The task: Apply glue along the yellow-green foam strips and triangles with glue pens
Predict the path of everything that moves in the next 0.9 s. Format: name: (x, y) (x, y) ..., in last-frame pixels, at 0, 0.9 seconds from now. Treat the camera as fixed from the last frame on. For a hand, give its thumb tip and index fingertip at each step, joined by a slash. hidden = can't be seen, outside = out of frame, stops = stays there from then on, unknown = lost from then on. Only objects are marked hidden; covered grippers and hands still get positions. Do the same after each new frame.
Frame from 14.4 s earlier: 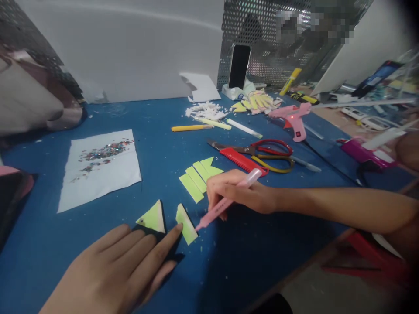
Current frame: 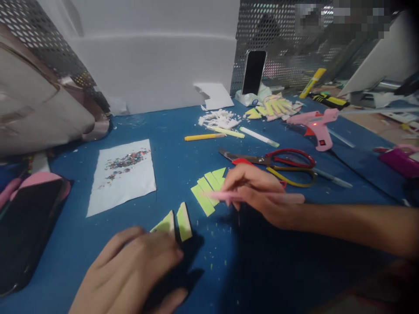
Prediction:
pink glue pen: (257, 197) (261, 182)
rectangular yellow-green foam strip: (202, 201) (209, 214)
left hand: (168, 272)/(177, 241) (203, 223)/(193, 168)
right hand: (231, 190)/(224, 194) (245, 164)/(233, 171)

